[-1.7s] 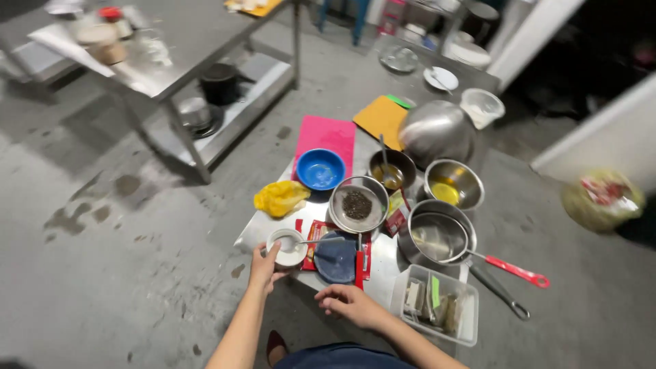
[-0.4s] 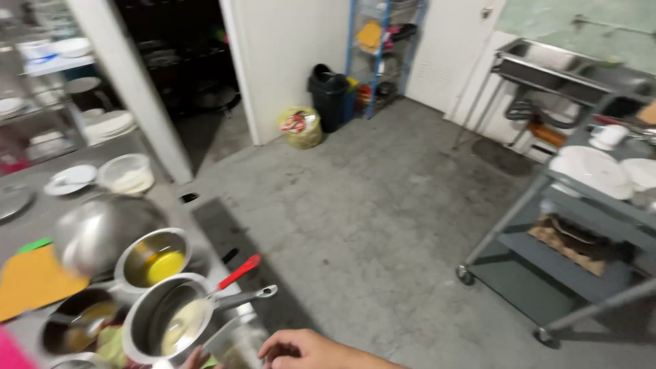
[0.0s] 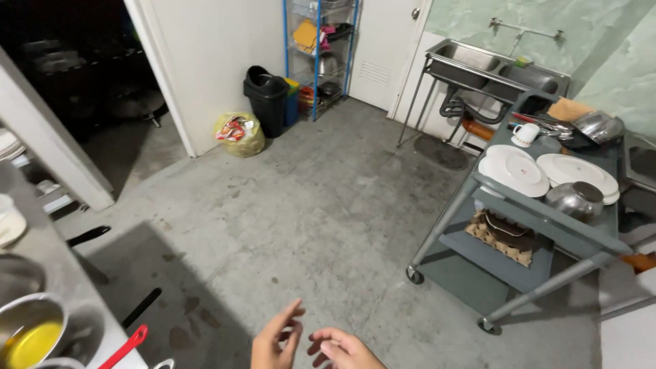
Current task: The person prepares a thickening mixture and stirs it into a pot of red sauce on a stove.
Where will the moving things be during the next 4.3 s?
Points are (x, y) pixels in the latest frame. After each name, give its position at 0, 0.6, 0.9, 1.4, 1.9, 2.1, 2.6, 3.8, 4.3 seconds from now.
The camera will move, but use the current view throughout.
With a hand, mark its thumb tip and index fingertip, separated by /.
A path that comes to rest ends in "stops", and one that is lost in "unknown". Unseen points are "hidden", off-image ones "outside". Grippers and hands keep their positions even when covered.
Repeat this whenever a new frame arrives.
wire whisk with blue handle: hidden hidden hidden hidden outside outside outside outside (367, 12)
left hand: (298, 326)/(291, 300) (316, 219)/(317, 215) (324, 156)/(322, 149) (304, 51)/(301, 53) outside outside outside outside outside

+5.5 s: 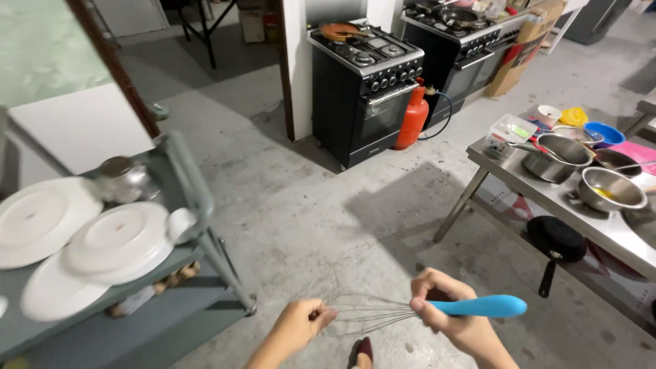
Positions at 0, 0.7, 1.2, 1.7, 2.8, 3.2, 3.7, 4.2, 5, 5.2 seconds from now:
wire whisk with blue handle: (422, 309) (379, 177) (483, 104) (460, 60) (366, 29) (342, 32) (346, 32) (345, 36) (341, 41) (345, 36)
wooden spoon: (351, 34) (351, 34) (351, 34) (351, 34) (321, 19) (323, 21) (323, 18) (321, 13) (323, 8) (324, 8)
left hand: (333, 312)/(320, 319) (334, 144)/(331, 147) (387, 59)/(384, 56) (383, 20)/(374, 11) outside/(326, 5) outside/(327, 0) outside outside outside outside
right hand: (411, 299)/(420, 302) (396, 104)/(398, 111) (485, 47)/(478, 55) outside/(460, 5) outside outside outside outside outside outside

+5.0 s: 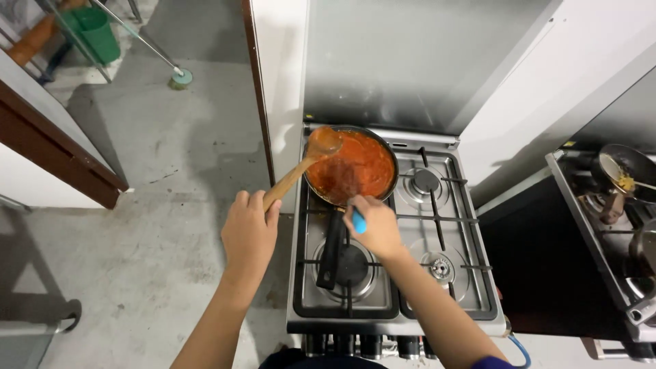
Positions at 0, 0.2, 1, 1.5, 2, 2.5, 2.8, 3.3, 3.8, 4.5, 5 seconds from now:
wire whisk with blue handle: (351, 197) (365, 188) (345, 186) (359, 186) (351, 178) (361, 176) (358, 179) (353, 186) (365, 171) (365, 162) (362, 165)
wooden spoon: (296, 173) (298, 176) (298, 176) (296, 170) (298, 168) (297, 168) (303, 171) (305, 166) (306, 169) (305, 160) (306, 164)
left hand: (278, 202)/(264, 197) (278, 203)/(264, 198) (280, 206)/(267, 199) (278, 206)/(266, 198) (280, 204)/(268, 194) (278, 204)/(268, 191) stops
right hand: (350, 208)/(356, 202) (356, 201)/(361, 196) (343, 198)/(348, 192) (353, 197)/(357, 194) (352, 184)/(357, 182) (354, 186)/(360, 182) (354, 188)/(361, 187) (355, 187)/(362, 188) (364, 167)/(370, 172) (361, 165)/(370, 167) (360, 160)/(367, 159)

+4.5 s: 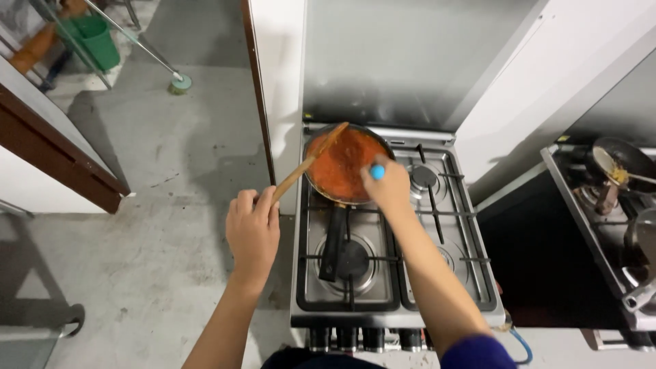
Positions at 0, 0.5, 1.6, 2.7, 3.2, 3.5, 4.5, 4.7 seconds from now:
wire whisk with blue handle: (365, 166) (362, 168) (370, 170) (358, 187) (368, 161) (377, 158) (382, 153) (376, 153)
wooden spoon: (305, 164) (307, 168) (306, 173) (306, 172) (309, 171) (311, 168) (315, 179) (315, 177)
left hand: (276, 207)/(272, 190) (279, 208)/(274, 192) (277, 212)/(270, 197) (278, 210)/(273, 195) (280, 207)/(276, 192) (282, 208)/(277, 192) (286, 214)/(281, 199) (286, 213)/(282, 197)
right hand: (361, 169)/(370, 170) (360, 164)/(367, 163) (366, 172)/(373, 174) (358, 183)/(365, 184) (368, 159)/(375, 159) (375, 150)/(384, 154) (383, 142)/(390, 148) (376, 142)/(385, 148)

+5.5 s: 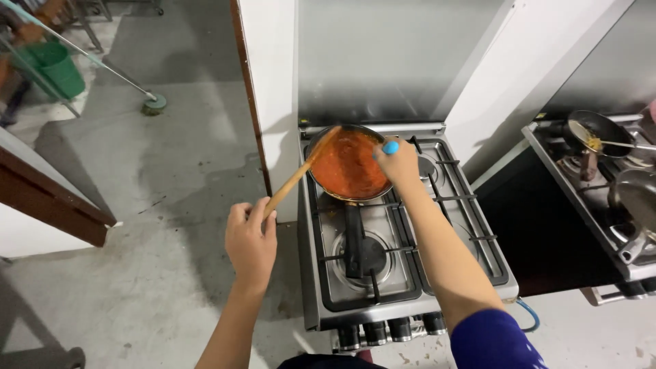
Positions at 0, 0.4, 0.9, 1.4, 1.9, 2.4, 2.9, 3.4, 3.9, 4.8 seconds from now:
wire whisk with blue handle: (376, 153) (381, 155) (361, 156) (352, 174) (342, 171) (346, 181) (355, 173) (342, 182) (358, 186) (379, 178)
wooden spoon: (301, 171) (304, 164) (301, 168) (289, 165) (289, 161) (289, 163) (298, 160) (296, 156) (292, 151) (288, 143)
left hand: (274, 213)/(266, 198) (277, 208)/(266, 197) (278, 205)/(268, 202) (260, 198)/(255, 195) (254, 185)/(255, 182) (253, 186)/(253, 183) (258, 182)/(258, 179) (257, 176)/(256, 174) (246, 163)/(250, 164) (239, 157)/(247, 159)
right hand: (375, 147)/(381, 150) (378, 152)/(383, 155) (364, 152)/(372, 153) (352, 164)/(360, 170) (347, 165)/(354, 173) (348, 175)/(359, 185) (357, 168)/(365, 176) (347, 176)/(357, 182) (359, 178)/(365, 188) (390, 172)/(393, 179)

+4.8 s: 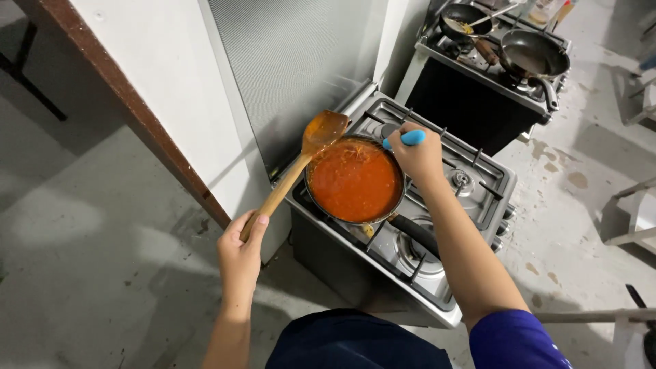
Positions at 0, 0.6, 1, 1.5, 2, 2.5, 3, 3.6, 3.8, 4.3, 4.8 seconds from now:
wire whisk with blue handle: (385, 145) (357, 146) (357, 170) (356, 177) (350, 151) (383, 137) (405, 171) (380, 201) (365, 200) (345, 169) (380, 146)
wooden spoon: (295, 170) (297, 177) (295, 176) (292, 179) stops
left hand: (264, 215)/(263, 213) (265, 219)/(263, 219) (263, 217)/(261, 215) (261, 221)/(257, 219) (259, 225)/(255, 223) stops
right hand: (394, 134)/(396, 139) (363, 136)/(363, 141) (361, 163)/(360, 161) (359, 173)/(361, 171) (353, 148)/(352, 145) (388, 126)/(394, 130) (414, 153)/(419, 163) (392, 188)/(393, 199) (376, 189)/(382, 200) (350, 163)/(357, 168) (386, 134)/(391, 140)

